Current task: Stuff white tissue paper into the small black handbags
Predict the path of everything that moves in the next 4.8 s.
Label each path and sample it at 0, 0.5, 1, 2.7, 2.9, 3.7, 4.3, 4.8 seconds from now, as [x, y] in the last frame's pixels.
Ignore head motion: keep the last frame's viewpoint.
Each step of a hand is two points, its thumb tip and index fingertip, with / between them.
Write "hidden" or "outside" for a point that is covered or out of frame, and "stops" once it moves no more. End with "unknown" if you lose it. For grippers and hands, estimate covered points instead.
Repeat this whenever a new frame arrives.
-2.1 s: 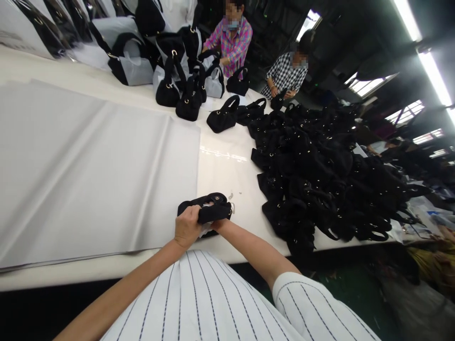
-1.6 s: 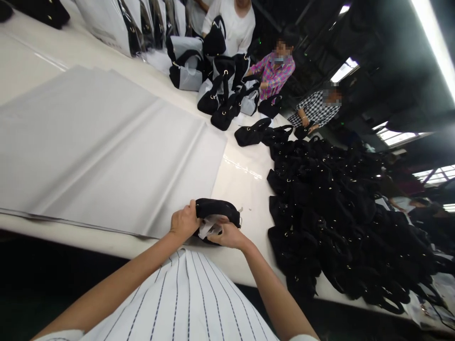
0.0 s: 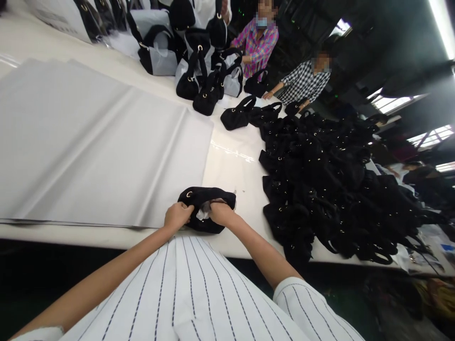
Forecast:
small black handbag: [207, 207] [208, 206] [200, 219] [184, 211] [189, 213] [198, 206] [202, 204] [199, 208]
crumpled white tissue paper: hidden hidden hidden hidden [192, 214] [204, 205] [210, 198] [193, 201]
left hand: [191, 207]/[188, 210] [200, 210]/[196, 217] [207, 216]/[199, 225] unknown

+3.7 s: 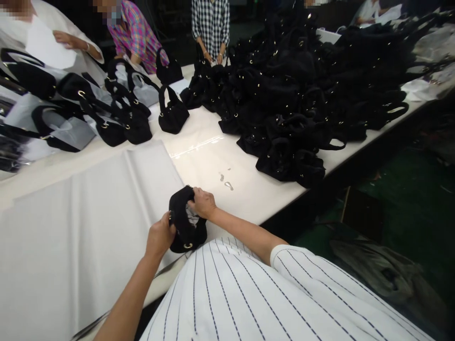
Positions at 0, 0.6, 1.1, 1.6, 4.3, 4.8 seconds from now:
left hand: [174, 220]/[174, 216] [173, 217]/[169, 212] [173, 217]/[175, 211] [182, 218]/[180, 209] [109, 267]/[113, 254] [62, 279]/[69, 267]
right hand: [190, 198]/[194, 194] [189, 201]/[189, 202] [184, 210]/[186, 212] [188, 214]/[186, 215] unknown

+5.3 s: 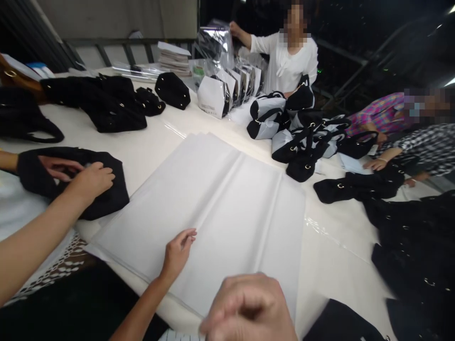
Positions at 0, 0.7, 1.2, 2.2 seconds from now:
large white tissue paper sheet: [213, 227] [213, 227] [197, 217] [220, 230]
left hand: [191, 237]/[194, 231] [166, 194]/[162, 186] [168, 195]/[165, 187] [182, 183]/[174, 180]
right hand: outside/[208, 338] [251, 229]/[264, 222] [231, 212]/[247, 211] [256, 231]/[255, 229]

